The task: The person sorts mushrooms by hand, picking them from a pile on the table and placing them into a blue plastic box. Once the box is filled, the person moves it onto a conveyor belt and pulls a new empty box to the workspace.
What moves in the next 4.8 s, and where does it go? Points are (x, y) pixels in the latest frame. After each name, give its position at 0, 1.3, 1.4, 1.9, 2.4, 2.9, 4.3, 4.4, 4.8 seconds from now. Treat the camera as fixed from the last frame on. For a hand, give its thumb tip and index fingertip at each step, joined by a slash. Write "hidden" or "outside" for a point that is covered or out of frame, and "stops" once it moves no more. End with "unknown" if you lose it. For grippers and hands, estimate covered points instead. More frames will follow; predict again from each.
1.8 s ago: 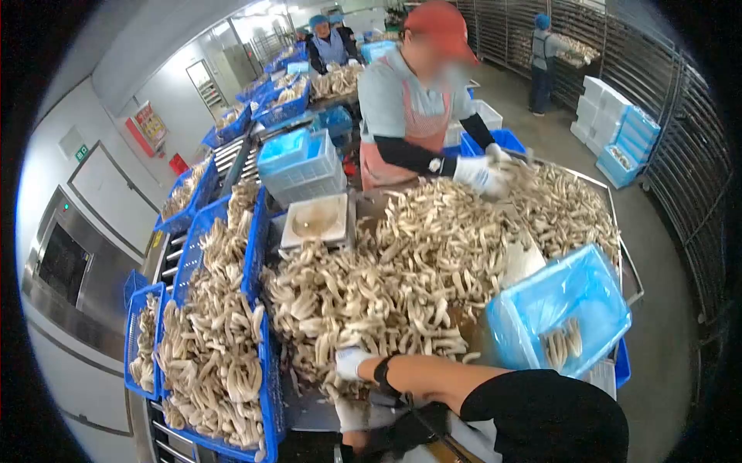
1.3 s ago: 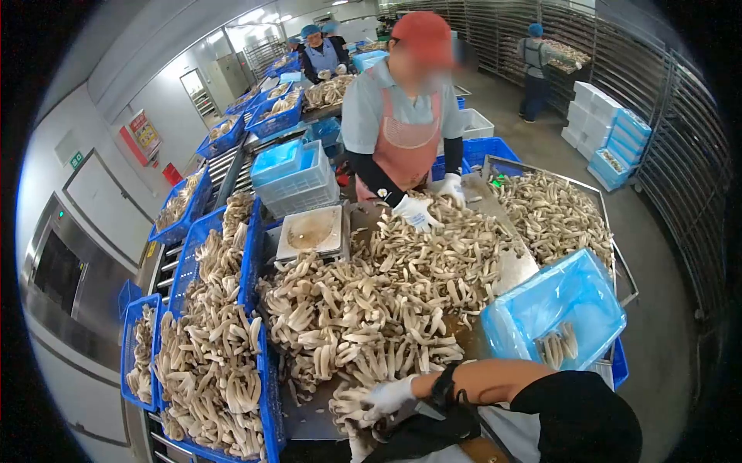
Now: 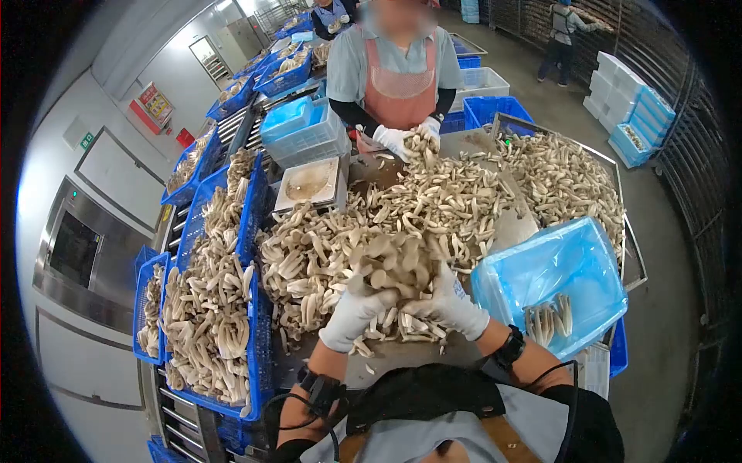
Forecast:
bunch of pale mushrooms: (395, 266) (349, 286) (356, 277) (410, 250) (414, 257) (444, 253) (569, 311) (566, 310) (559, 316)
left hand: (394, 292)/(390, 258) (312, 291)/(339, 268) (320, 279)/(348, 265) (401, 275)/(370, 238) (406, 280)/(402, 266) (408, 287)/(407, 272) (440, 318)/(438, 304) (462, 341)/(459, 324) (510, 340)/(515, 339)
right hand: (405, 303)/(422, 233) (396, 324)/(392, 286) (390, 313)/(397, 244) (416, 278)/(441, 224) (416, 285)/(441, 236) (449, 266)/(442, 245) (575, 305)/(583, 293) (569, 303)/(577, 292) (562, 302)/(565, 299)

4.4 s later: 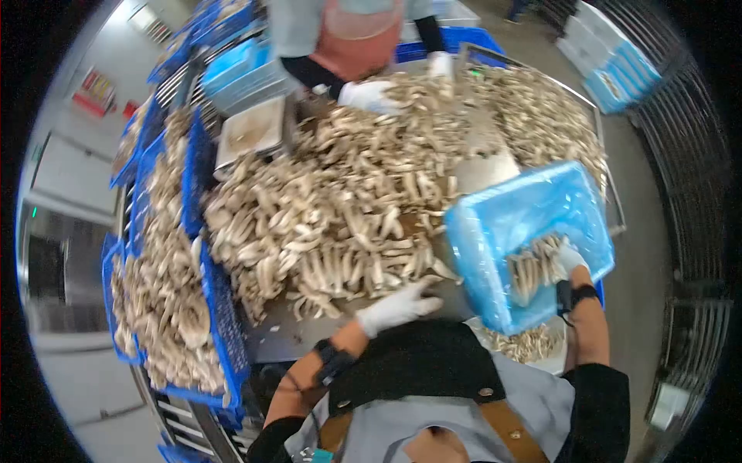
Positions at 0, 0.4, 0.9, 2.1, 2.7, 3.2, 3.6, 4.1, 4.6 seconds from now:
small bunch of pale mushrooms: hidden hidden hidden (276, 293) (311, 302) (527, 272) (533, 265) (522, 273) (522, 273)
left hand: (441, 304)/(435, 280) (496, 300)/(499, 294) (303, 295)/(317, 285) (275, 299)/(283, 285) (307, 308)/(316, 294) (282, 298)/(295, 283) (236, 312)/(234, 302) (233, 302)/(230, 301) (325, 285)/(312, 269)
right hand: (551, 250)/(559, 238) (545, 250)/(547, 245) (490, 203)/(498, 170) (280, 312)/(280, 284) (321, 325)/(317, 290) (529, 278)/(540, 262) (531, 287)/(537, 264) (320, 275)/(313, 262) (335, 233)/(327, 224)

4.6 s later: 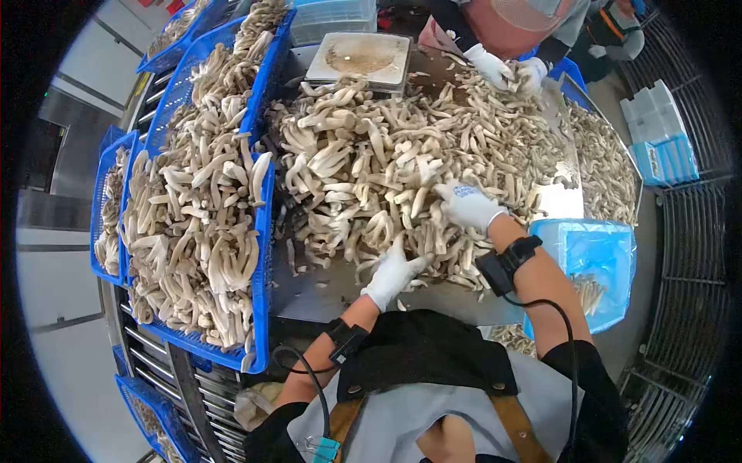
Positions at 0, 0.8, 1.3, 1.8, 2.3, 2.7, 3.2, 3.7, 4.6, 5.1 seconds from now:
handful of long-stemmed mushrooms: hidden hidden hidden hidden (448, 278) (464, 250) (493, 246) (519, 268) (523, 316) (587, 295)
left hand: (426, 259)/(405, 235) (440, 284)/(434, 257) (423, 299)/(417, 273) (420, 264)/(409, 243) (439, 276)/(435, 269) (461, 279)/(456, 250) (490, 278)/(482, 257) (501, 278)/(499, 266) (482, 268)/(473, 242) (476, 275)/(473, 261)
right hand: (447, 207)/(437, 193) (446, 271)/(449, 255) (456, 263)/(457, 248) (469, 308)/(466, 297) (493, 289)/(495, 269) (477, 260)/(469, 244) (511, 257)/(504, 238) (529, 259)/(511, 270) (525, 321)/(517, 304) (578, 295)/(592, 287)

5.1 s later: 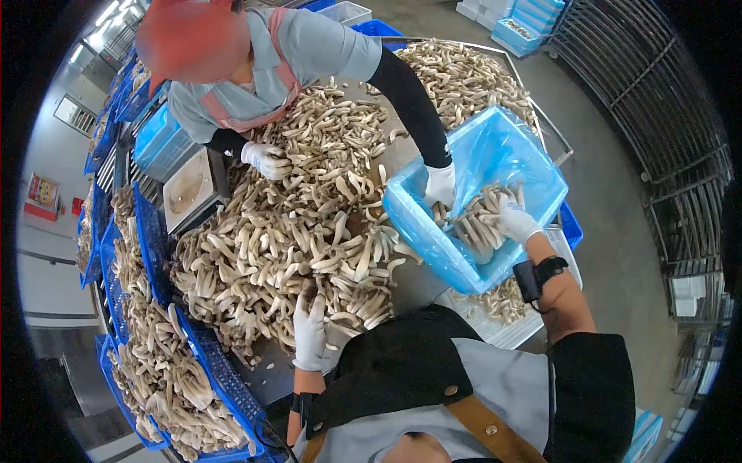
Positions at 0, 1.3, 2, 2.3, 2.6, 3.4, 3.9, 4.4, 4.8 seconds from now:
blue plastic-lined box: (475, 198) (426, 177) (408, 161) stops
fan-shaped bunch of mushrooms: hidden hidden hidden hidden hidden (240, 339) (239, 344) (241, 337) (258, 307)
left hand: (320, 296)/(318, 285) (306, 304)/(303, 298) (234, 359)/(233, 374) (249, 349)/(225, 349) (236, 371)/(237, 365) (252, 369)/(254, 369) (255, 356)/(255, 353) (233, 353)/(239, 345) (265, 329)/(254, 318)
right hand: (482, 217)/(497, 195) (449, 98)/(453, 86) (345, 161)/(338, 142) (268, 332)/(248, 324) (258, 340)/(236, 338) (246, 320)/(239, 306) (244, 345)/(234, 322) (259, 345)/(231, 317) (280, 310)/(253, 280)

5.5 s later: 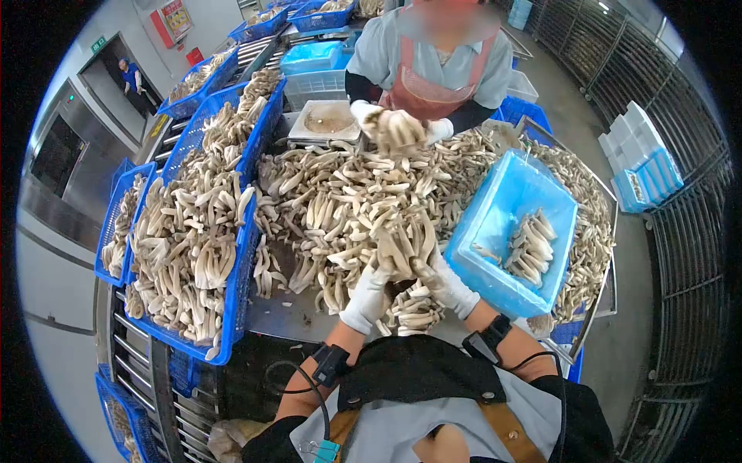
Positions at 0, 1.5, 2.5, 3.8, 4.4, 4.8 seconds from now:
fan-shaped bunch of mushrooms: (405, 245) (371, 229) (437, 210) (436, 220) (465, 255) (572, 231)
left hand: (382, 257)/(396, 242) (358, 243)/(374, 234) (352, 258)/(349, 237) (406, 261)/(372, 224) (474, 263)/(462, 239) (557, 233)/(550, 210)
right hand: (409, 266)/(422, 230) (389, 280)/(393, 268) (463, 219)/(439, 190) (438, 235)/(422, 224) (456, 289)/(472, 241) (577, 244)/(572, 220)

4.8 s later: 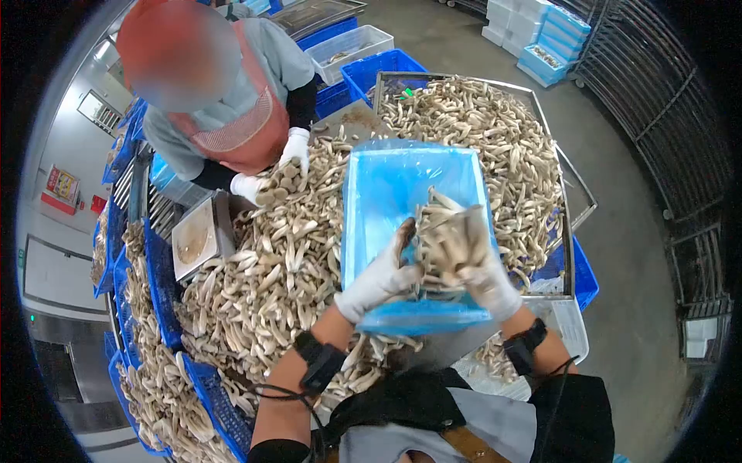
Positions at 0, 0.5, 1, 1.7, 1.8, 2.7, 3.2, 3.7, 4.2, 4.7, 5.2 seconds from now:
fan-shaped bunch of mushrooms: (456, 243) (440, 171) (440, 199) hidden hidden hidden hidden hidden hidden hidden hidden
bunch of thick brown-capped mushrooms: hidden hidden hidden hidden hidden (250, 329) (244, 327) (238, 341) (239, 365) (281, 383) (267, 387)
left hand: (430, 268)/(418, 222) (466, 227)/(460, 203) (461, 247)/(448, 224) (431, 259)/(427, 228) (352, 308)/(346, 271) (240, 335)/(228, 325) (241, 328)/(234, 320) (223, 341)/(236, 333) (231, 387)/(235, 363) (264, 377)/(273, 373) (239, 380)/(245, 368)
right hand: (461, 277)/(458, 213) (448, 194)/(445, 148) (454, 200)/(433, 191) (443, 190)/(447, 187) (447, 186)/(449, 178) (255, 311)/(252, 313) (243, 330)/(248, 317) (235, 341)/(240, 320) (253, 376)/(252, 354) (282, 372)/(287, 363) (275, 381)/(272, 380)

